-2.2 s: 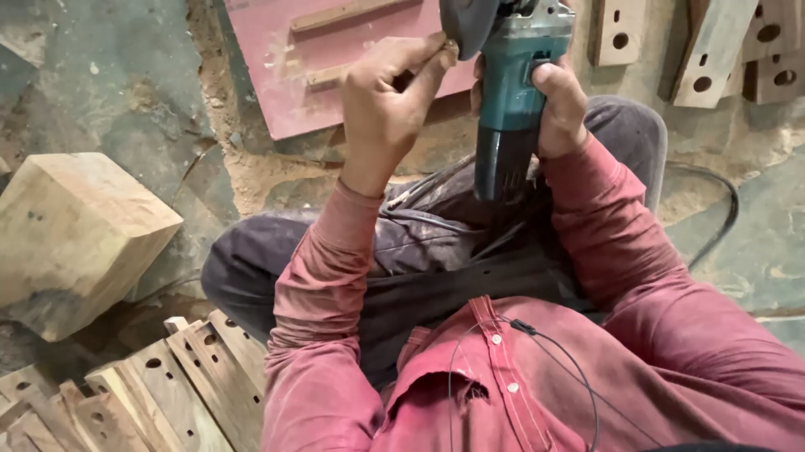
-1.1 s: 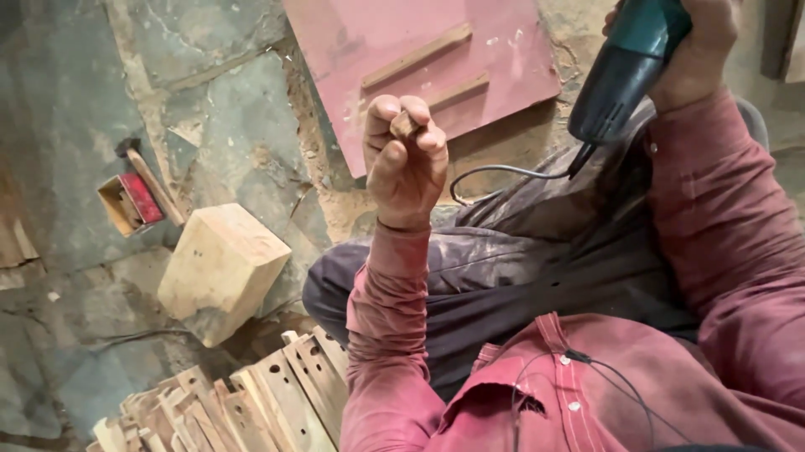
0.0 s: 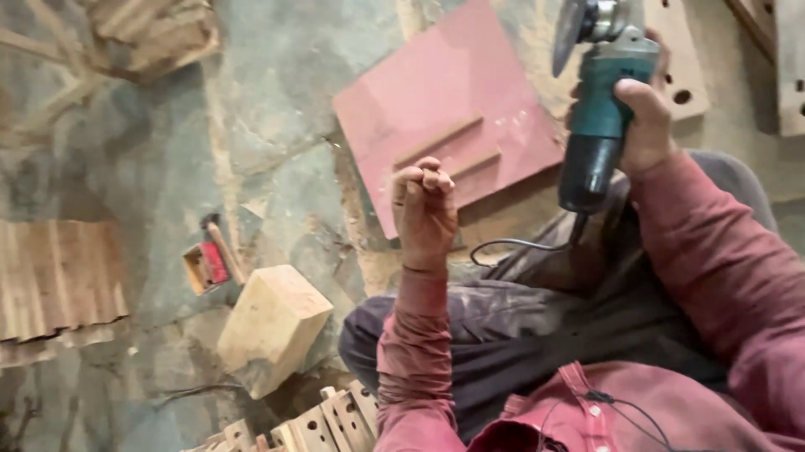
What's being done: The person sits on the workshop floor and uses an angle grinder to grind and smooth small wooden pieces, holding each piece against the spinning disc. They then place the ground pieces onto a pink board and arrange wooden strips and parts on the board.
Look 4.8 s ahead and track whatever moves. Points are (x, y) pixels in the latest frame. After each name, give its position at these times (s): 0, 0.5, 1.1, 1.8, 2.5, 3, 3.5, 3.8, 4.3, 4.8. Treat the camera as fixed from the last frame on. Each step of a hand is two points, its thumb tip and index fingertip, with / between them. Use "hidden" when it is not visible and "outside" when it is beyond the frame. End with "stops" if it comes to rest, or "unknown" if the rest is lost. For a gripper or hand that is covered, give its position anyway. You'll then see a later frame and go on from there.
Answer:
teal angle grinder: (606, 94) (568, 135) (547, 156) (534, 161) (532, 162) (530, 163) (534, 155) (537, 154) (534, 160) (532, 163)
small wooden piece: (430, 177) (463, 167) (469, 165) (478, 162) (479, 161) (479, 161) (465, 161) (466, 170) (473, 158) (482, 159)
left hand: (411, 189)/(418, 173) (465, 181)/(452, 164) (469, 176)/(457, 163) (476, 176)/(466, 163) (477, 174)/(470, 168) (477, 175)/(471, 169) (456, 172)/(459, 159) (450, 180)/(455, 168) (471, 172)/(463, 160) (479, 176)/(475, 166)
right hand: (625, 92)/(641, 34) (589, 127)/(549, 117) (562, 167)/(574, 89) (552, 166)/(549, 92) (549, 166)/(550, 91) (545, 166)/(546, 87) (554, 145)/(519, 134) (556, 146)/(521, 134) (552, 158)/(523, 107) (552, 163)/(516, 123)

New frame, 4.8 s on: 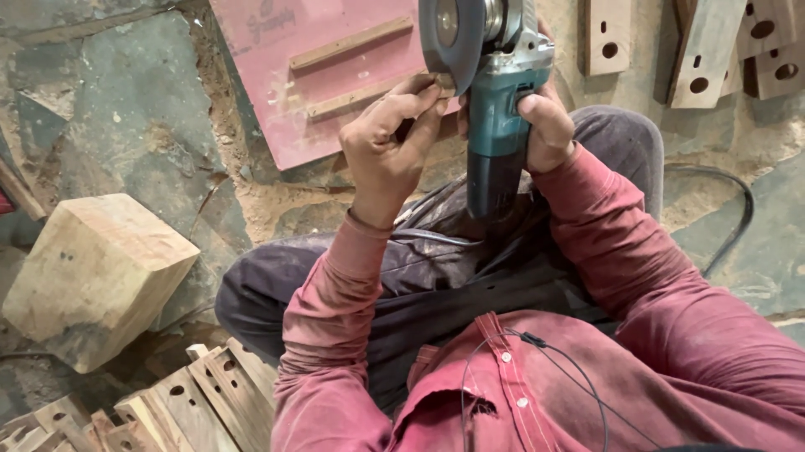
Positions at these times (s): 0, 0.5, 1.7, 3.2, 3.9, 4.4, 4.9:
teal angle grinder: (499, 100) (509, 92) (501, 110) (504, 96) (512, 73) hidden hidden
small wooden piece: (445, 84) (418, 109) (445, 91) (449, 70) (442, 46) (378, 53) (398, 63)
left hand: (437, 106)/(435, 92) (402, 125)/(400, 118) (435, 113)/(433, 94) (450, 85)/(446, 73) (437, 66)/(435, 47) (369, 65)/(365, 37) (391, 67)/(386, 54)
right hand: (527, 106)/(485, 44) (549, 75)/(488, 74) (530, 105)/(479, 82) (533, 82)/(477, 71) (540, 68)/outside unknown

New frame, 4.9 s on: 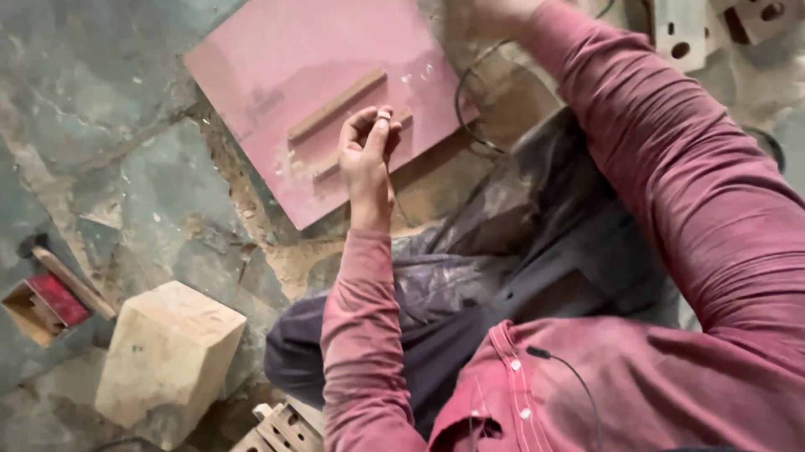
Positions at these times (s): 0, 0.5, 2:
left hand: (379, 123)/(372, 113) (435, 142)/(428, 131) (264, 91)/(219, 68)
right hand: (460, 32)/(461, 23) (477, 128)/(502, 122) (480, 134)/(488, 120)

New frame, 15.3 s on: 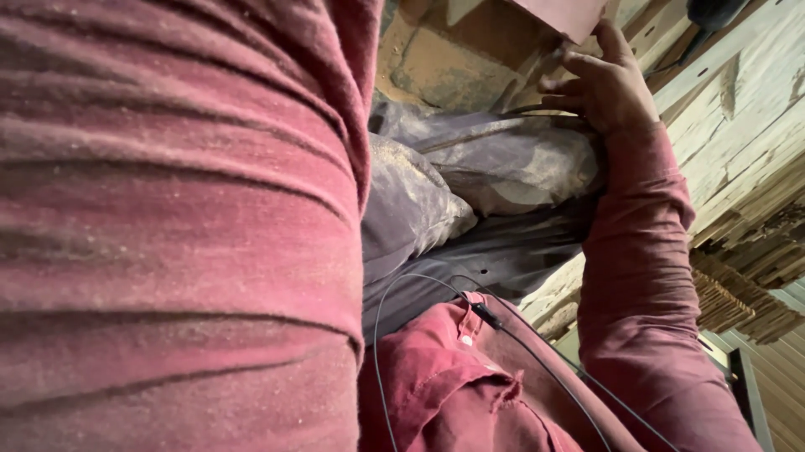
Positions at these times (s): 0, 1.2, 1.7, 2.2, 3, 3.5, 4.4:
right hand: (571, 54)/(578, 12) (566, 46)/(583, 19) (572, 70)/(584, 58) (554, 25)/(568, 27) (555, 21)/(561, 16) (542, 20)/(546, 11) (590, 10)/(588, 12)

